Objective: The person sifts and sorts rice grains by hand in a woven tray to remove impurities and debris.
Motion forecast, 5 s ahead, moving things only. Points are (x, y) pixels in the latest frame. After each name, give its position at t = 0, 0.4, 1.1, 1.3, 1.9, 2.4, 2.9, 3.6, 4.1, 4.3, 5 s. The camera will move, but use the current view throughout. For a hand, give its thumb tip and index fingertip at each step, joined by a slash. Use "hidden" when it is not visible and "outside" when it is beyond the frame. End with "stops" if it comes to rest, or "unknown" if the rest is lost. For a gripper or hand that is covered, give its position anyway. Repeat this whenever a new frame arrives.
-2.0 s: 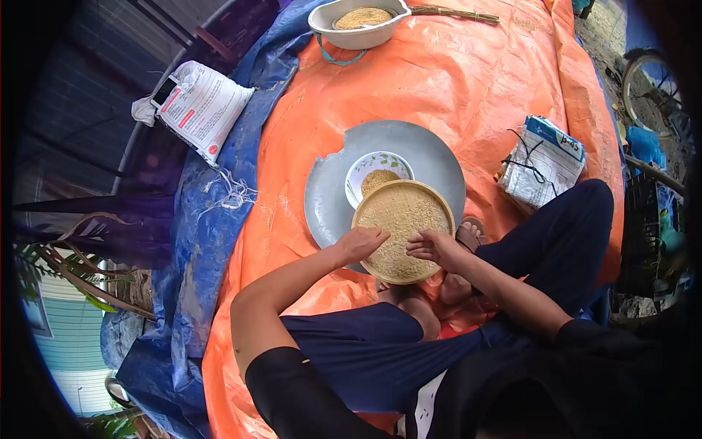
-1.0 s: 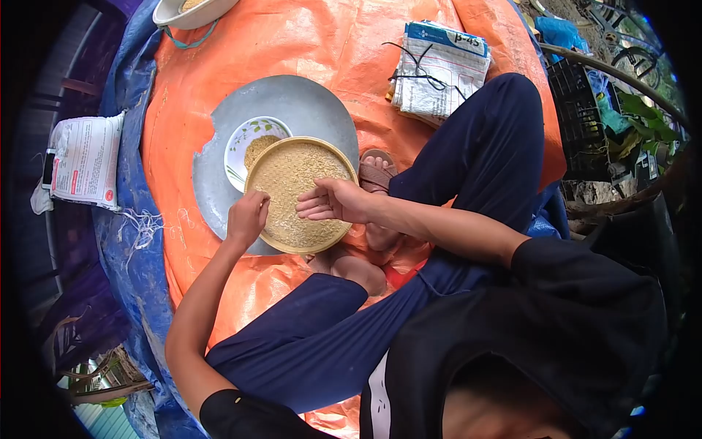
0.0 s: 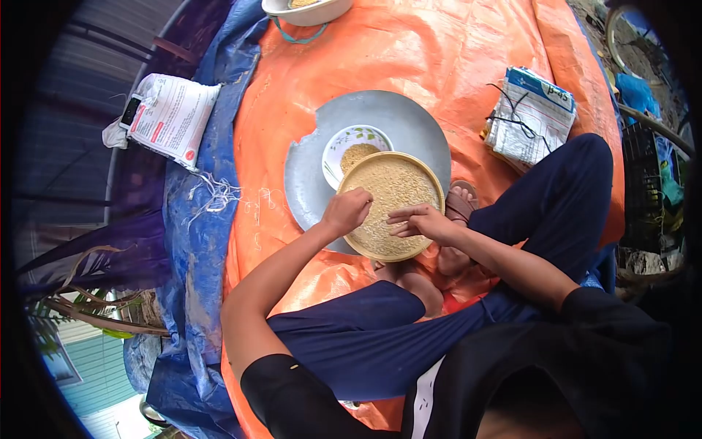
left hand: (370, 206)/(370, 200) (369, 223)/(372, 201) (371, 245)/(375, 239) (372, 244)/(374, 239) (369, 233)/(369, 229) (367, 229)/(368, 226) stops
right hand: (412, 224)/(391, 216) (411, 213)/(396, 211) (406, 212)/(395, 216) (406, 211)/(395, 216) (406, 211)/(395, 217) (406, 213)/(394, 218) (405, 215)/(395, 220) (404, 218)/(394, 222) (403, 220)/(394, 223) (404, 221)/(394, 224) (405, 214)/(396, 223)

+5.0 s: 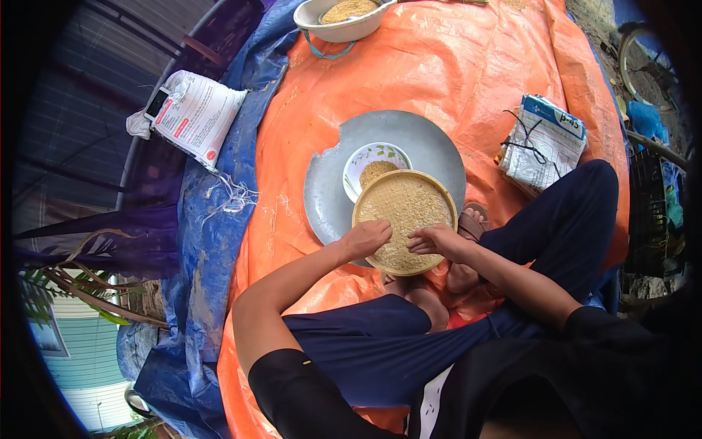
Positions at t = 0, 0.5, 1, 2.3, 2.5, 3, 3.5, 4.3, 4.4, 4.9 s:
left hand: (386, 241)/(385, 236) (395, 221)/(404, 209) (381, 244)/(392, 231) (409, 204)/(406, 200) (415, 207)/(411, 198) (415, 209)/(413, 205) (412, 212)/(411, 210) (401, 209)/(402, 208) (400, 210)/(401, 208) (422, 217)/(422, 215)
right hand: (419, 229)/(409, 238) (432, 212)/(411, 226) (432, 205)/(410, 224) (441, 209)/(430, 215) (439, 210)/(429, 215) (439, 208)/(429, 213) (439, 208)/(429, 212) (434, 208)/(424, 213) stops

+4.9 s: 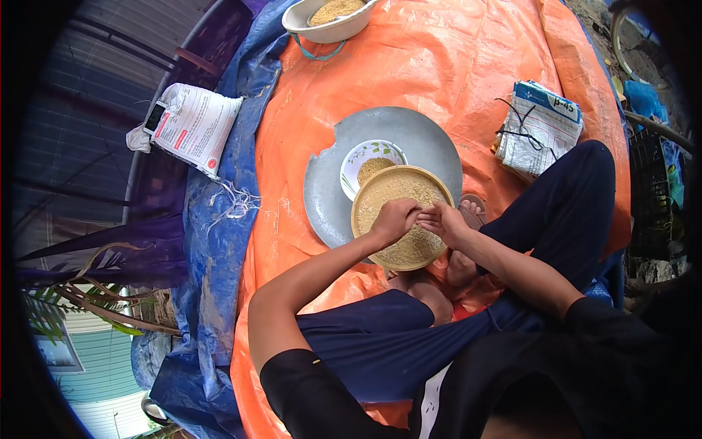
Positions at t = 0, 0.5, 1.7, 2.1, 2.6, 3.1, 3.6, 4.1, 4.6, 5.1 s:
left hand: (417, 211)/(418, 210) (425, 216)/(422, 213) (409, 195)/(408, 193) (399, 212)/(398, 205) (409, 210)/(411, 204) (399, 206)/(399, 205) (419, 203)/(418, 199) (401, 220)/(408, 210) (400, 222)/(400, 220) (394, 218)/(397, 215)
right hand: (435, 202)/(423, 210) (430, 203)/(414, 216) (434, 201)/(419, 208) (448, 194)/(434, 199) (445, 192)/(432, 201) (438, 194)/(427, 204) (439, 197)/(427, 203) (434, 198)/(424, 206) (432, 200)/(420, 210) (431, 200)/(419, 211)

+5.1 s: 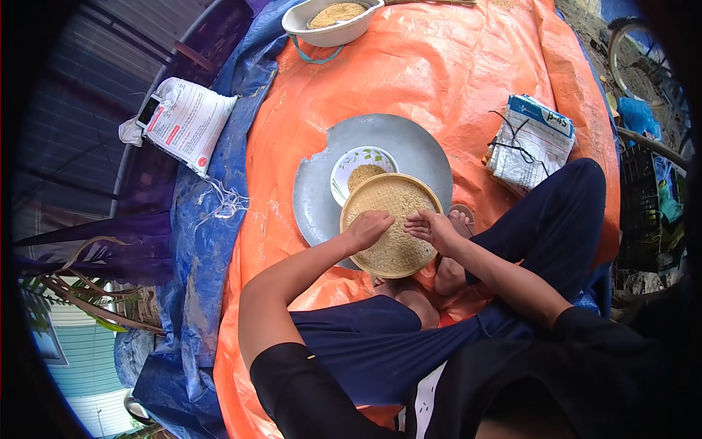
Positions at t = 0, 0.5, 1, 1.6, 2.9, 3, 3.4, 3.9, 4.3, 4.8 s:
left hand: (383, 225)/(386, 223) (385, 227)/(391, 223) (387, 218)/(391, 209) (400, 215)/(401, 207) (386, 227)/(385, 223) (387, 228)/(386, 224) (385, 225)/(386, 223) (387, 224)/(389, 220) (419, 222)/(419, 215) (391, 223)/(390, 218)

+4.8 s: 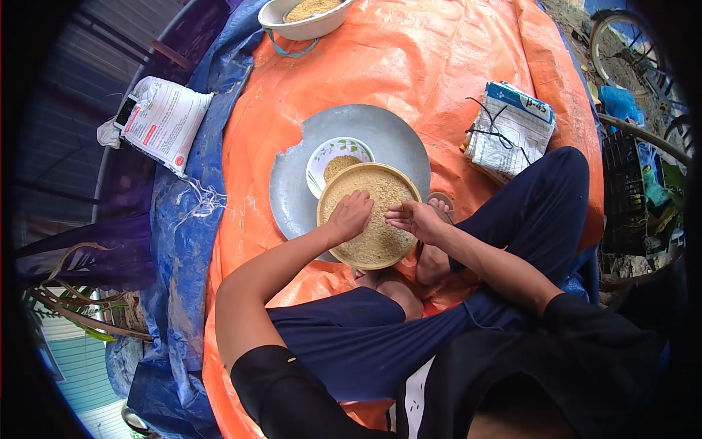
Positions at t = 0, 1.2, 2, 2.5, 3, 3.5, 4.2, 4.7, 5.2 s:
left hand: (369, 213)/(368, 208) (364, 223)/(364, 220) (365, 226)/(364, 223) (365, 228)/(364, 224) (359, 225)/(358, 221) stops

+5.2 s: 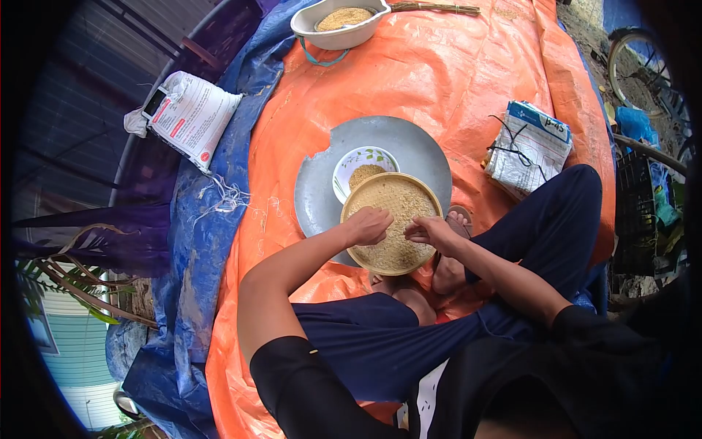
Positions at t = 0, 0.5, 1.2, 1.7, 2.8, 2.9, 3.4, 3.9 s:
left hand: (383, 231)/(383, 222) (382, 231)/(383, 222) (383, 231)/(382, 224) (382, 230)/(383, 224) (380, 231)/(381, 227) (380, 231)/(381, 227) (379, 229)/(381, 227) (406, 219)/(401, 217)
right hand: (415, 217)/(406, 229) (414, 218)/(406, 229) (414, 218)/(406, 229) (414, 218)/(406, 229) (415, 218)/(406, 230) (414, 218)/(406, 229) (414, 218)/(406, 228) (426, 207)/(412, 219)

